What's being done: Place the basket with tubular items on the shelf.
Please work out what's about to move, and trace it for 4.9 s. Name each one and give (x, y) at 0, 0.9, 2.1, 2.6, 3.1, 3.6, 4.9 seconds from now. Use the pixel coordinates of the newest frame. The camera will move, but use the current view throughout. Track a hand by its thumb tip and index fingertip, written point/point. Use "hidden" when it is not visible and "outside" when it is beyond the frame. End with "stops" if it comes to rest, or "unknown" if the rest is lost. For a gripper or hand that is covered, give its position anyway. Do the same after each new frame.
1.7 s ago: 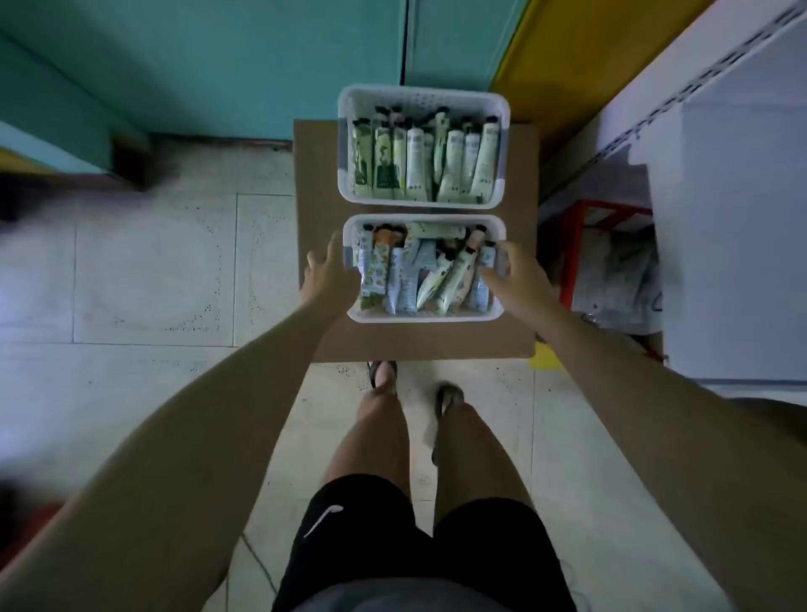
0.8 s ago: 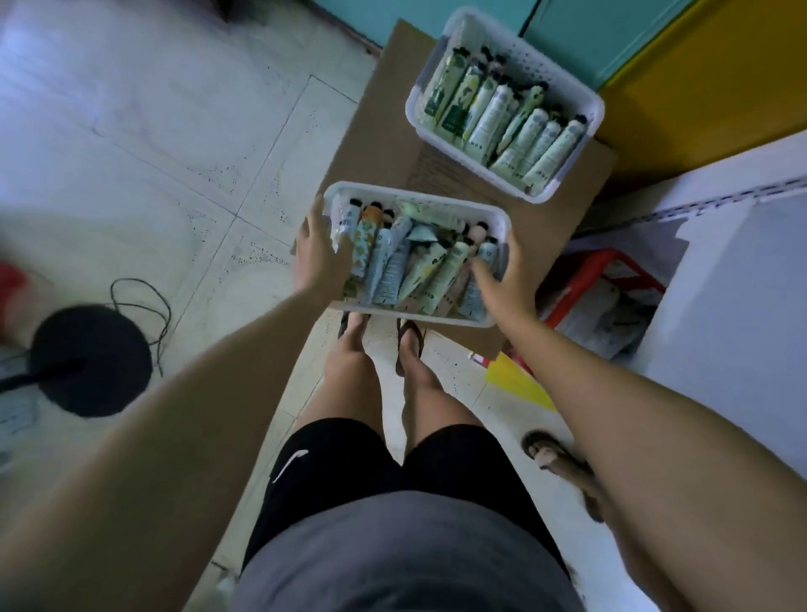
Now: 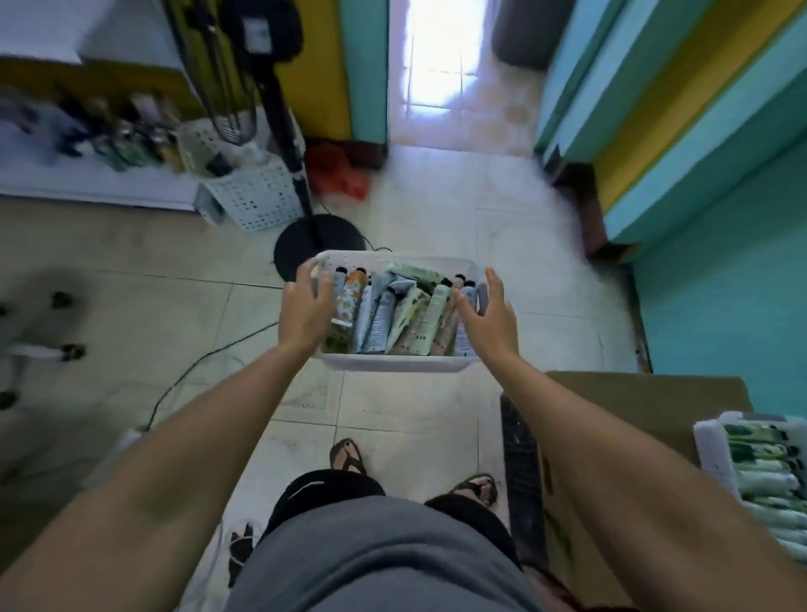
white basket of mixed-color tubes: (397, 310) outside outside outside outside outside outside
left hand: (324, 270)/(320, 260) outside outside outside outside outside outside
right hand: (456, 286)/(488, 265) outside outside outside outside outside outside

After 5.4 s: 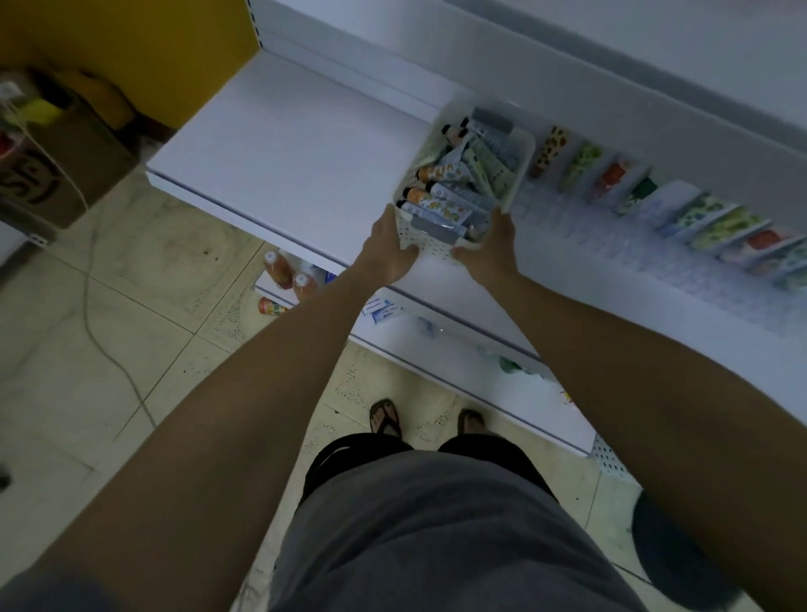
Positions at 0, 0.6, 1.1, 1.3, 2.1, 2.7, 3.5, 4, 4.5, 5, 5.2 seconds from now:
left hand: (417, 243)/(392, 206) (576, 353)/(566, 337) outside outside unknown
right hand: (448, 252)/(495, 209) (573, 413)/(570, 414) outside outside outside unknown

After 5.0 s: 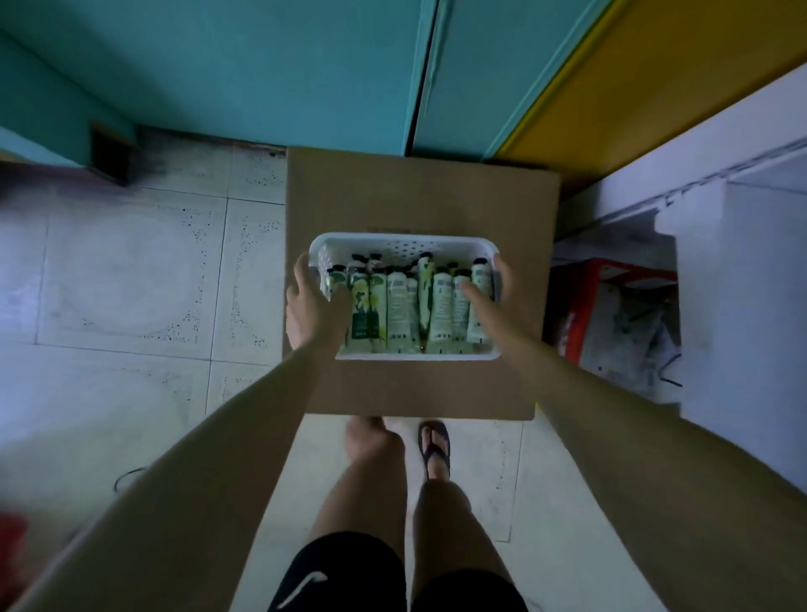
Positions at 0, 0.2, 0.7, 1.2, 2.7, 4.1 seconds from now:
white basket of green tubes: (406, 297) (387, 356) outside outside outside outside
left hand: (337, 286)/(310, 252) (307, 357)/(270, 328) outside outside outside outside
right hand: (464, 280)/(495, 257) (439, 338)/(468, 306) outside/(154, 571) outside outside outside

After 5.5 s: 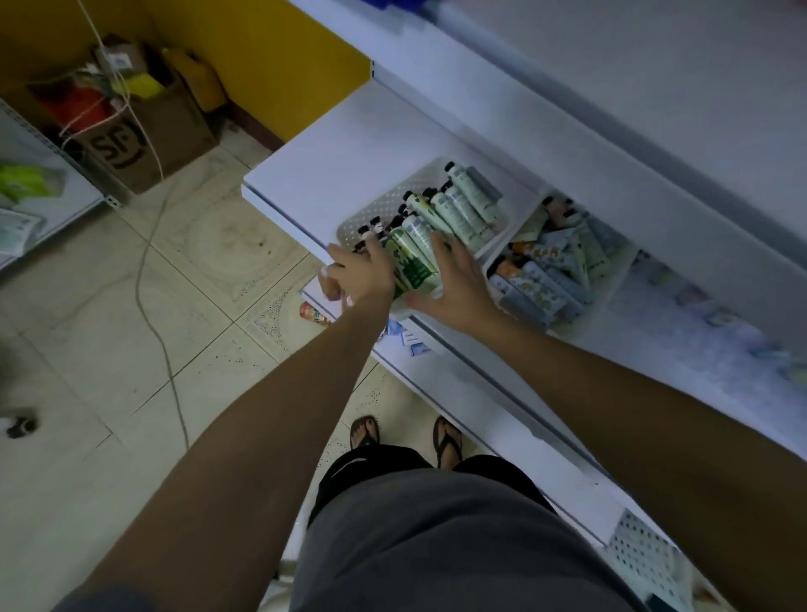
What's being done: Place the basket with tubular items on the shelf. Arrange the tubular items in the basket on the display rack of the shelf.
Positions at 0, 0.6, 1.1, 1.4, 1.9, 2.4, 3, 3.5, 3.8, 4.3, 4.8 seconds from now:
white basket of green tubes: (426, 230) (439, 223) (464, 206) (448, 205) stops
blue and orange patterned tube: hidden hidden hidden hidden (564, 270) (564, 263) (565, 256) (566, 260) (590, 287) (642, 361) (710, 385)
pale green tube with dark green label: hidden hidden hidden hidden (595, 281) hidden hidden (625, 282) (634, 342) (668, 419) (727, 437)
left hand: (371, 236)/(333, 243) (372, 237)/(369, 254) (404, 262)/(389, 224) (444, 313)/(470, 267) (481, 304)/(492, 262) (518, 277)/(533, 264) (553, 256)/(561, 238) (567, 257)/(566, 244) (597, 283)/(600, 276) (646, 361)/(659, 346) (705, 383)/(723, 389)
right hand: (398, 294)/(434, 229) (404, 293)/(436, 226) (469, 289)/(504, 254) (495, 328)/(525, 289) (550, 358)/(555, 335) (551, 309)/(559, 284) (567, 261)/(583, 282) (619, 282)/(631, 266) (643, 336)/(678, 325) (685, 402)/(672, 396) (746, 420)/(722, 411)

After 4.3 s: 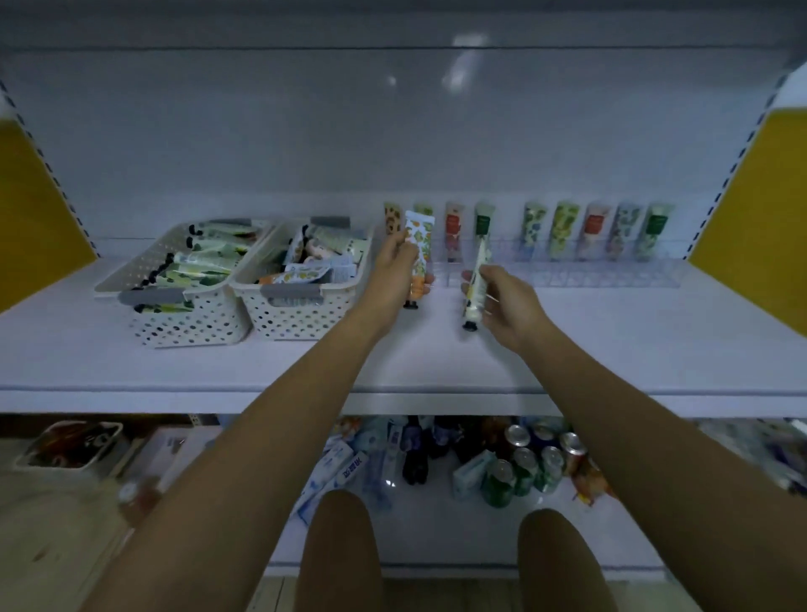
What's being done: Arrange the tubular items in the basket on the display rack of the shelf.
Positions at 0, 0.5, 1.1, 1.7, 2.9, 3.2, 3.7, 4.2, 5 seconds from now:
blue and orange patterned tube: (417, 257) (499, 266) (500, 267) (477, 248) (616, 241) (630, 244) (629, 243) (672, 220) (640, 229)
pale green tube with dark green label: (477, 285) (540, 286) (559, 275) (509, 246) (686, 221) (670, 233) stops
left hand: (410, 244)/(415, 236) (494, 268)/(504, 260) (494, 269)/(488, 255) (477, 252)/(474, 242) (611, 247)/(614, 242) (621, 251)/(634, 241) (621, 252)/(624, 241) (635, 265)/(618, 256) (625, 277)/(619, 255)
right hand: (479, 270)/(469, 274) (542, 272)/(523, 276) (553, 274)/(552, 261) (503, 243)/(510, 228) (685, 221)/(695, 214) (671, 236)/(677, 227) (655, 222)/(652, 217) (669, 217)/(682, 213) (656, 210)/(658, 204)

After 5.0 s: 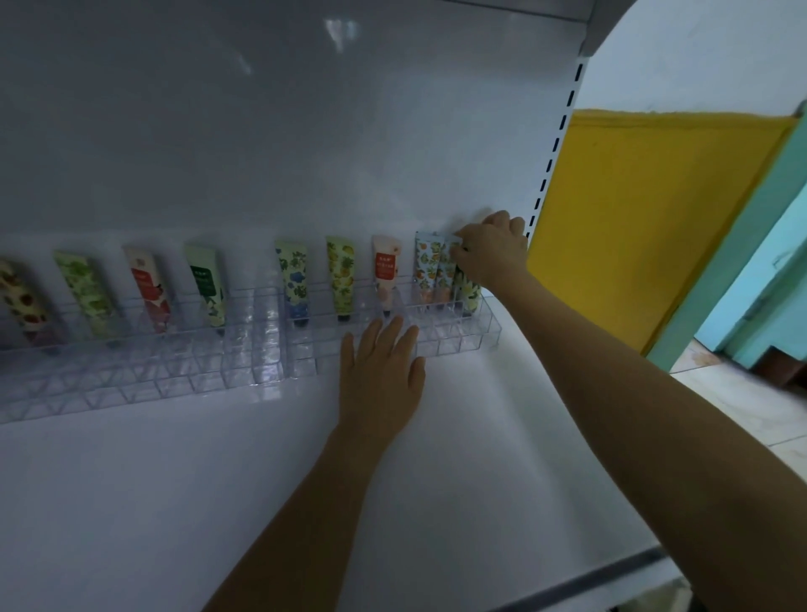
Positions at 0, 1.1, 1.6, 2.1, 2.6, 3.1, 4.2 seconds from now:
blue and orange patterned tube: outside outside outside outside outside (331, 325) (408, 319)
pale green tube with dark green label: outside outside outside outside (90, 292) (420, 370) (493, 271)
left hand: (417, 349)/(413, 312) outside outside outside outside (328, 322)/(342, 313) (405, 322)/(412, 304)
right hand: (458, 240)/(463, 230) (86, 263)/(83, 243) outside outside (50, 236)/(11, 267) (416, 333)/(390, 344) (493, 273)/(511, 257)

